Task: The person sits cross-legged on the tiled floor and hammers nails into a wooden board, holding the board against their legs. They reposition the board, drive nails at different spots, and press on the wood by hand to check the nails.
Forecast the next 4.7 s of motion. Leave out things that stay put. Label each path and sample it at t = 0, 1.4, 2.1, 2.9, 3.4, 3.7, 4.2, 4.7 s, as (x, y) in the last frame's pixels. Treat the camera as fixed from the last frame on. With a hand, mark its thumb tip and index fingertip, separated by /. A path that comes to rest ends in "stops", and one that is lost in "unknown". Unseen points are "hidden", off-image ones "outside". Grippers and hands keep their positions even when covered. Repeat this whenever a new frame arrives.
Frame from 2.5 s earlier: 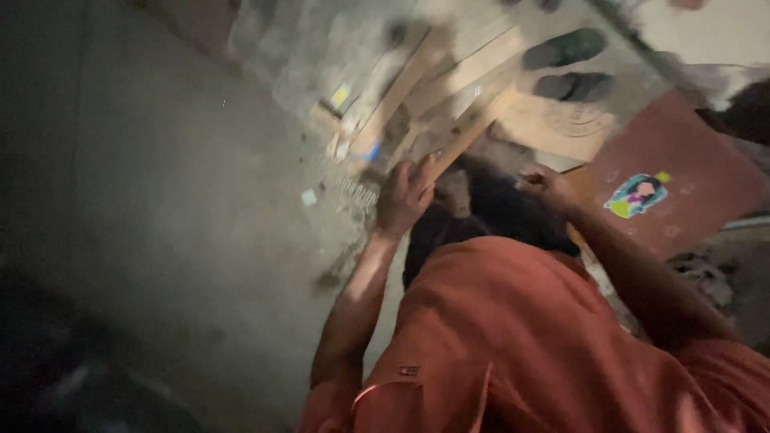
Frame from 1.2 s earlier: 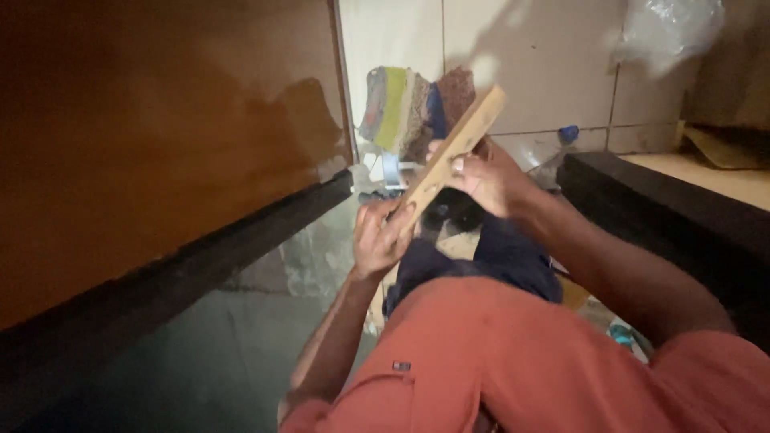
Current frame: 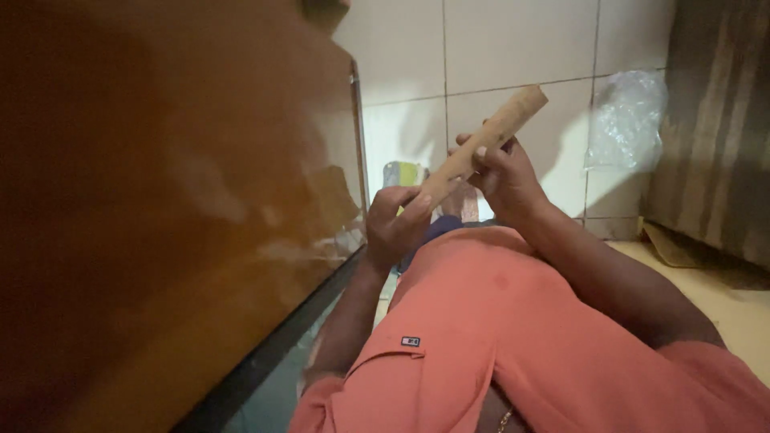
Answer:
light wooden strip: (476, 149) outside outside outside outside outside hidden hidden
left hand: (426, 206)/(426, 199) outside outside outside outside outside unknown
right hand: (481, 149)/(484, 123) outside outside outside outside outside outside unknown

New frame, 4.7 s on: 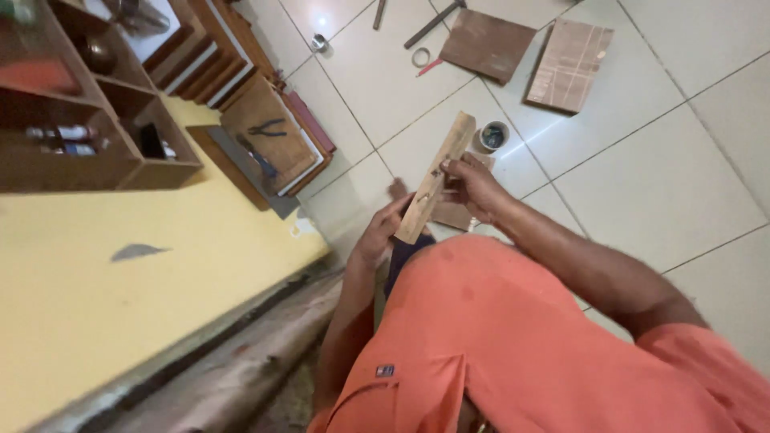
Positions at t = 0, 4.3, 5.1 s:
light wooden strip: (436, 178) (480, 55) (451, 79)
left hand: (397, 219)/(420, 194) (475, 42)/(487, 34) (448, 77)/(456, 85)
right hand: (447, 164)/(441, 161) (505, 175)/(524, 166) (511, 135)/(521, 133)

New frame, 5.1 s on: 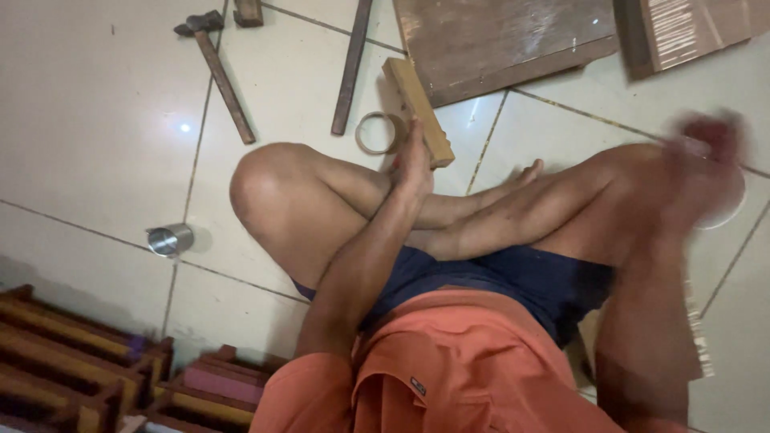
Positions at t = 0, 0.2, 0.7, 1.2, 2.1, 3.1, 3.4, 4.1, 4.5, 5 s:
light wooden strip: (419, 112) (417, 113) (404, 120) (434, 84) hidden (415, 71) (414, 72) (398, 92) (398, 104) (393, 97)
brown plywood board with nails: (505, 34) (505, 34) (515, 21) (541, 54) (537, 59) (515, 70) stops
hammer with long dark handle: (354, 58) (354, 58) (354, 58) (354, 58) (354, 58) (354, 58) (354, 58) (348, 52) (339, 71) (344, 89)
left hand: (414, 113)/(433, 115) (413, 117)/(433, 120) (408, 119)/(418, 113) (447, 90)/(451, 86) (458, 83)/(451, 73) (428, 85)/(414, 87) (425, 96)/(415, 106) (354, 57)/(338, 36) (333, 96)/(324, 94) (337, 119)/(335, 101)
right hand: (648, 141)/(672, 124) (505, 83)/(514, 78) (501, 55)/(493, 48) (521, 99)/(512, 91) (497, 104)/(491, 103) (480, 135)/(488, 127) (423, 140)/(442, 102) (413, 132)/(421, 107) (408, 132)/(418, 119) (413, 134)/(424, 130)

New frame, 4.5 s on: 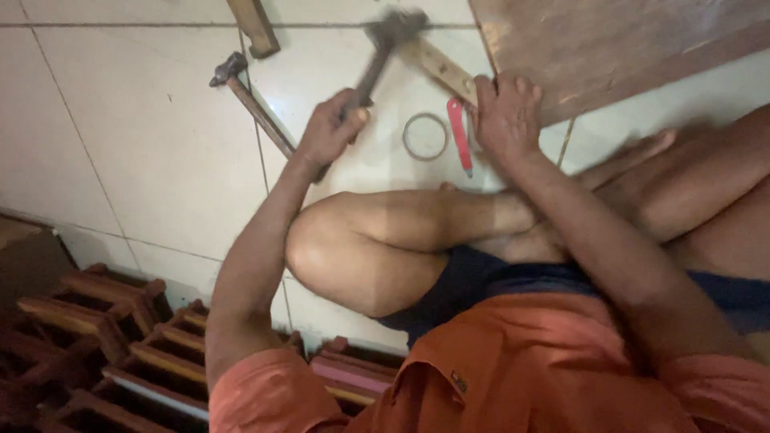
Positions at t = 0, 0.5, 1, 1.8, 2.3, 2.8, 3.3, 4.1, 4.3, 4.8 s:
hammer with long dark handle: (361, 94) (374, 123) (380, 105) (375, 87) (368, 87) (357, 85) (399, 111) (363, 104) (359, 134) (360, 153)
left hand: (368, 104)/(361, 97) (378, 136)/(373, 109) (387, 116)/(378, 98) (384, 104)/(370, 85) (378, 97)/(361, 82) (370, 100)/(354, 85) (408, 125)/(394, 106) (379, 113)/(361, 101) (369, 149)/(356, 143) (341, 180)/(333, 168)
right hand: (471, 107)/(481, 87) (478, 103)/(493, 95) (485, 103)/(496, 89) (483, 100)/(497, 90) (484, 105)/(494, 90) (480, 103)/(493, 94) (479, 101)/(490, 85) (479, 97)/(493, 90) (474, 99)/(489, 90) (483, 99)/(492, 63)

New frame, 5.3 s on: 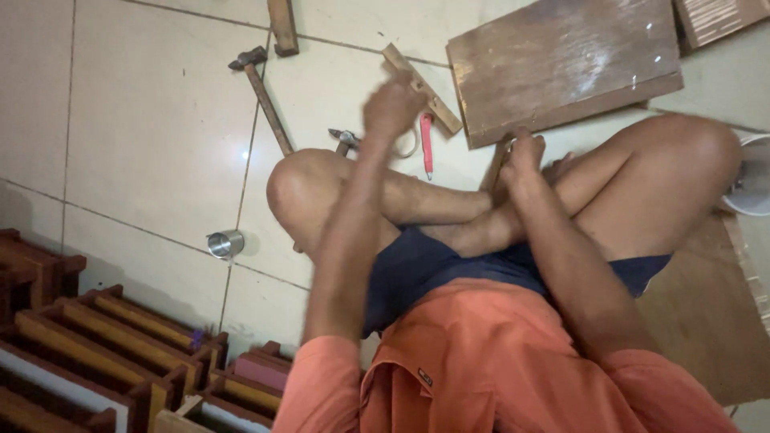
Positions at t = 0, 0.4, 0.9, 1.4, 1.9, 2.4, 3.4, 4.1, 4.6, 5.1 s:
light wooden strip: (423, 90) (418, 83) (440, 75) (449, 74) hidden hidden hidden hidden hidden hidden
brown plywood board with nails: (563, 67) (564, 46) (555, 45) (553, 47) (550, 47) (552, 48) (555, 59) (550, 56) (547, 54) (548, 43)
left hand: (424, 93)/(406, 76) (454, 110)/(410, 75) (470, 117)/(439, 66) (471, 137)/(452, 72) (481, 133)/(448, 68) (484, 131)/(447, 65) (490, 126)/(472, 117) (492, 124)/(473, 118) (492, 124)/(476, 116) (485, 118)/(481, 124)
right hand: (518, 117)/(524, 115) (510, 99)/(506, 98) (504, 98)/(505, 90) (502, 94)/(503, 87) (500, 99)/(498, 98) (496, 100)/(498, 97) (500, 102)/(499, 101) (503, 101)/(501, 102) (495, 121)/(499, 130) (465, 4)/(472, 1)

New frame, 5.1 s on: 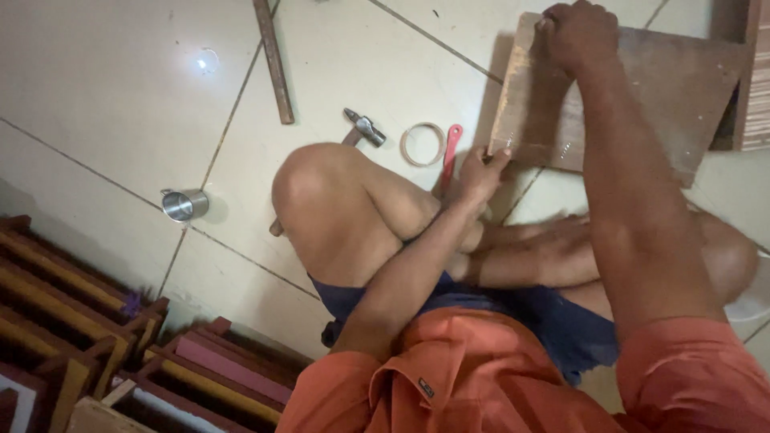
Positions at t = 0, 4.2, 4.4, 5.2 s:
brown plywood board with nails: (616, 102) (598, 113) (607, 112) (609, 110)
left hand: (511, 145)/(501, 146) (481, 153)/(482, 141) (480, 125)/(481, 134) (499, 121)/(503, 141)

